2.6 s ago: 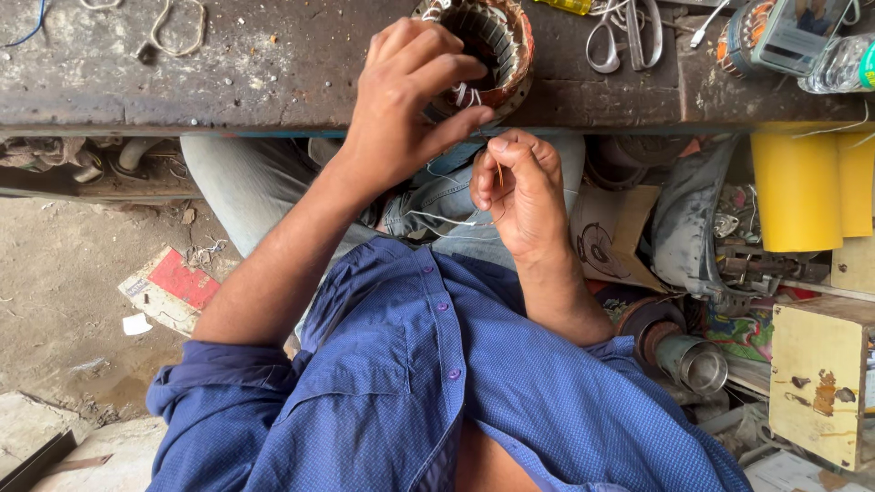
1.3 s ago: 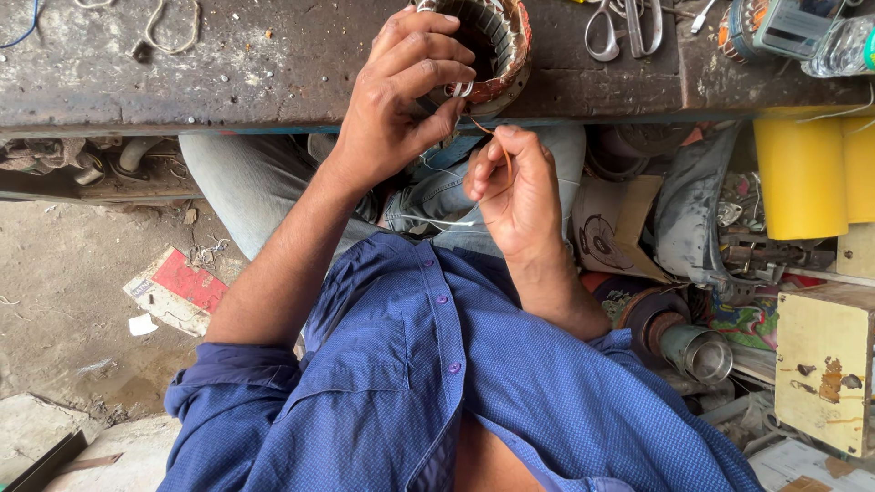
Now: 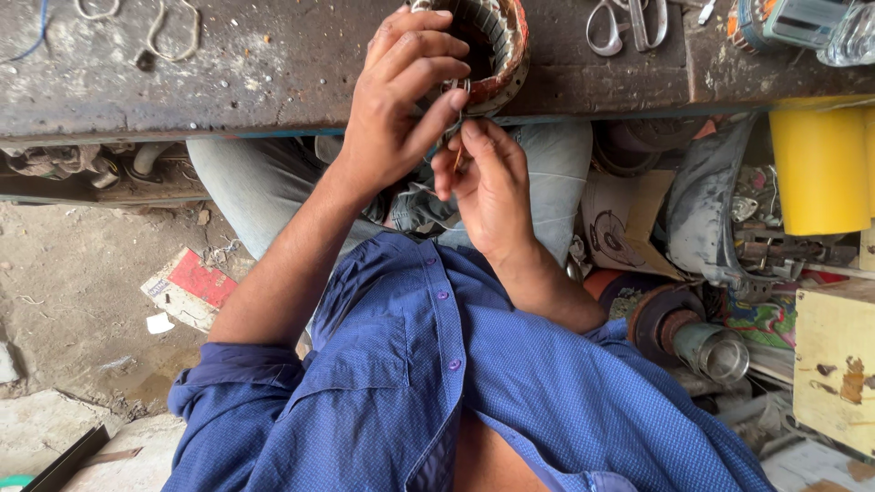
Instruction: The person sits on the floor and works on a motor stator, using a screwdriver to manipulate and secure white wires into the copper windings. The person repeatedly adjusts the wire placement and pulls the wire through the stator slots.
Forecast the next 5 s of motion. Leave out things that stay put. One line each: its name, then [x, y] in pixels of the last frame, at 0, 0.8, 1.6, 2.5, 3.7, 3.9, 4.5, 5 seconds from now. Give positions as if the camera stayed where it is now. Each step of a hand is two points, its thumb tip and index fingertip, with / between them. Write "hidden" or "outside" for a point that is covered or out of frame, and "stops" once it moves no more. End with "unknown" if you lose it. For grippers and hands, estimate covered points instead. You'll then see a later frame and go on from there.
motor stator with copper windings: [468, 48] [452, 35] [460, 57] stops
white lacing string: [455, 116] [439, 116] [378, 132] [429, 158] [371, 201] [405, 176] [377, 185] [374, 220]
copper wire needle: [458, 153] [443, 104] hidden hidden hidden hidden hidden hidden
left hand: [470, 97]/[462, 72] [450, 57]/[450, 46] [132, 164]/[152, 188] [387, 188]/[374, 170] [142, 354]/[141, 356] [232, 215]/[215, 205] [338, 245]/[330, 262] [241, 344]/[240, 359]
right hand: [477, 126]/[460, 146] [440, 138]/[450, 119] [852, 45]/outside [398, 228]/[390, 233] [422, 205]/[382, 153] [417, 210]/[377, 190] [405, 245]/[385, 212] [429, 223]/[381, 181]

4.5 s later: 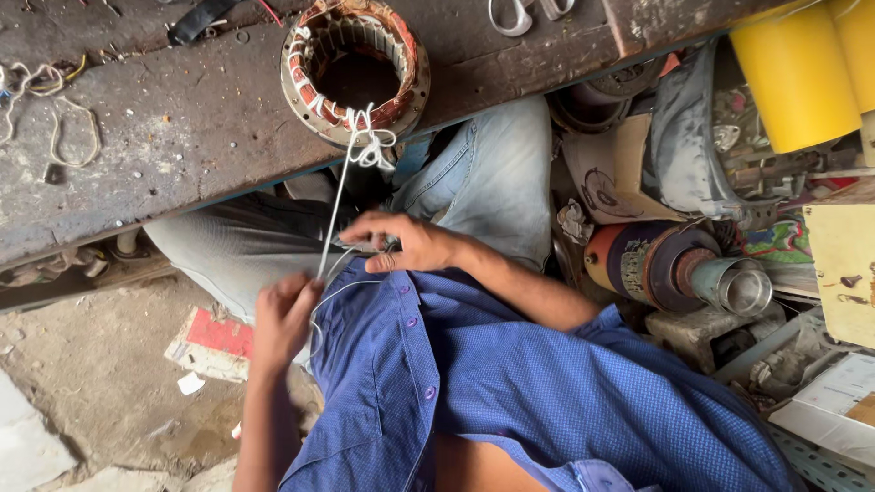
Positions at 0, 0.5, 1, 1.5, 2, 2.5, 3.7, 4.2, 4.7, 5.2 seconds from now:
motor stator with copper windings: [355, 74] [355, 74] [355, 74] [348, 84] [348, 92] [345, 96] [345, 96] [317, 110] [290, 110] [293, 136]
white lacing string: [335, 219] [350, 251] [411, 205] [384, 158] [383, 163] [381, 194] [389, 171] [239, 305] [226, 320] [392, 178]
left hand: [311, 286]/[309, 304] [255, 399]/[259, 413] [253, 253]/[237, 248] [355, 143]/[343, 117] [352, 139]/[339, 118] [194, 280]/[175, 274] [310, 225]/[309, 213] [237, 138]/[211, 137] [222, 146]/[217, 153] [252, 177]/[235, 200]
right hand: [366, 273]/[345, 244] [366, 253]/[316, 222] [430, 185]/[400, 180] [388, 203]/[379, 207] [397, 184]/[386, 199] [379, 234]/[386, 243] [443, 139]/[458, 143] [378, 170]/[392, 71] [355, 163]/[346, 49] [358, 170]/[359, 91]

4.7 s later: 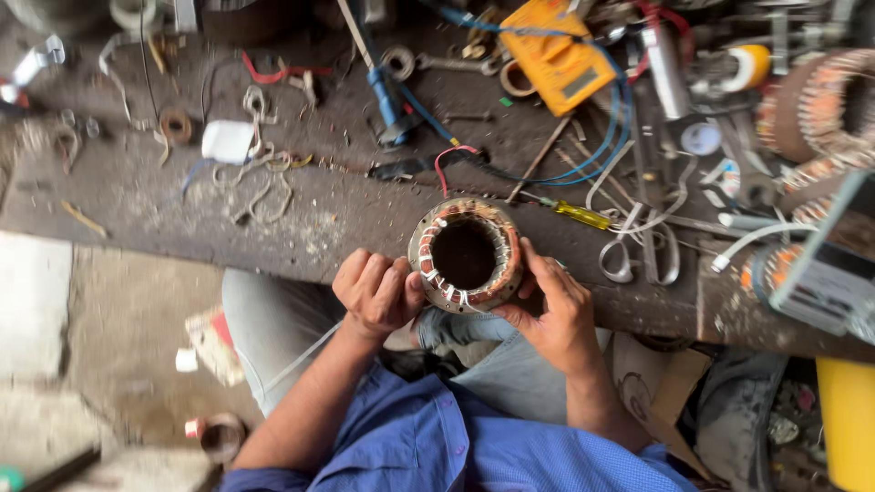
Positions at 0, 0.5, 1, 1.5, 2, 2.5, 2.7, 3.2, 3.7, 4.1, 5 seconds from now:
motor stator with copper windings: [466, 256] [460, 273] [456, 277] [471, 250] [474, 249] [474, 249] [474, 249] [497, 250] [501, 242] [490, 255] [479, 258]
white lacing string: [308, 355] [485, 303] [485, 303] [361, 389] [347, 404] [334, 419] [329, 425] [356, 386] [368, 372] [368, 388] [374, 376]
copper wire needle: hidden hidden hidden hidden hidden hidden hidden [683, 351] hidden hidden [574, 310]
left hand: [418, 265]/[407, 263] [417, 285]/[397, 295] [393, 277]/[385, 263] [480, 326]/[493, 296] [472, 308]/[531, 268] [515, 316]/[545, 276] [512, 336]/[526, 294] [497, 283]/[495, 276] [498, 284]/[507, 273] [481, 287]/[491, 279] [479, 285]/[487, 282]
right hand: [490, 308]/[526, 238] [492, 316]/[516, 260] [501, 312]/[521, 268] [510, 313]/[534, 258] [552, 305]/[565, 283] [506, 355]/[512, 353] [575, 383]/[567, 343] [650, 319]/[624, 301] [592, 328]/[582, 320] [571, 337]/[571, 323] [535, 315]/[541, 309]

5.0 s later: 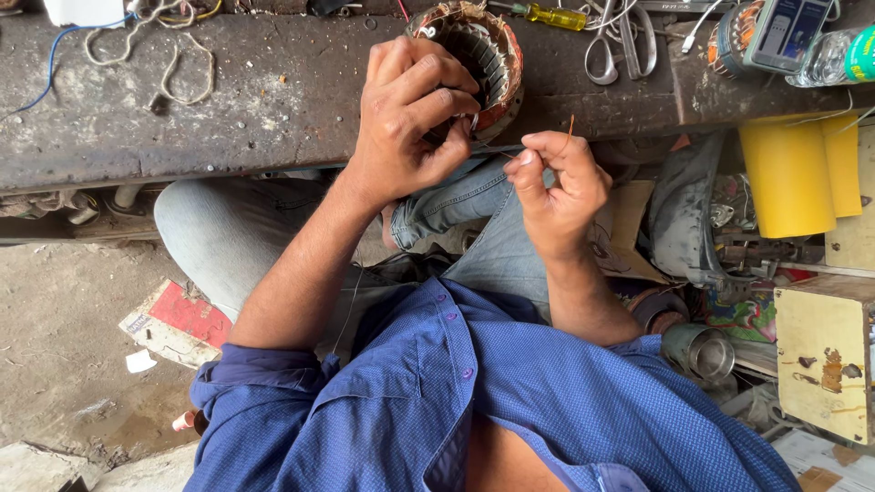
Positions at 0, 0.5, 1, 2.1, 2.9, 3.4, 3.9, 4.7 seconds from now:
motor stator with copper windings: [458, 75] [462, 73] [475, 64] [458, 75] [465, 68] [465, 69] [472, 70] [483, 72]
white lacing string: [355, 284] [363, 271] [375, 261] [356, 273] [372, 258] [371, 257] [370, 274] [427, 249]
copper wire needle: [569, 130] [502, 144] [488, 143] [477, 167] [482, 152] [482, 151] [484, 153] [474, 168]
left hand: [460, 125]/[470, 113] [467, 126]/[472, 112] [469, 142]/[477, 102] [472, 112]/[458, 108] [469, 112]/[456, 110] [467, 116]/[455, 111] [464, 109]/[458, 104] [447, 49]/[436, 56]
right hand: [527, 150]/[531, 141] [532, 141]/[542, 132] [487, 152]/[502, 146] [822, 39]/[827, 21] unknown

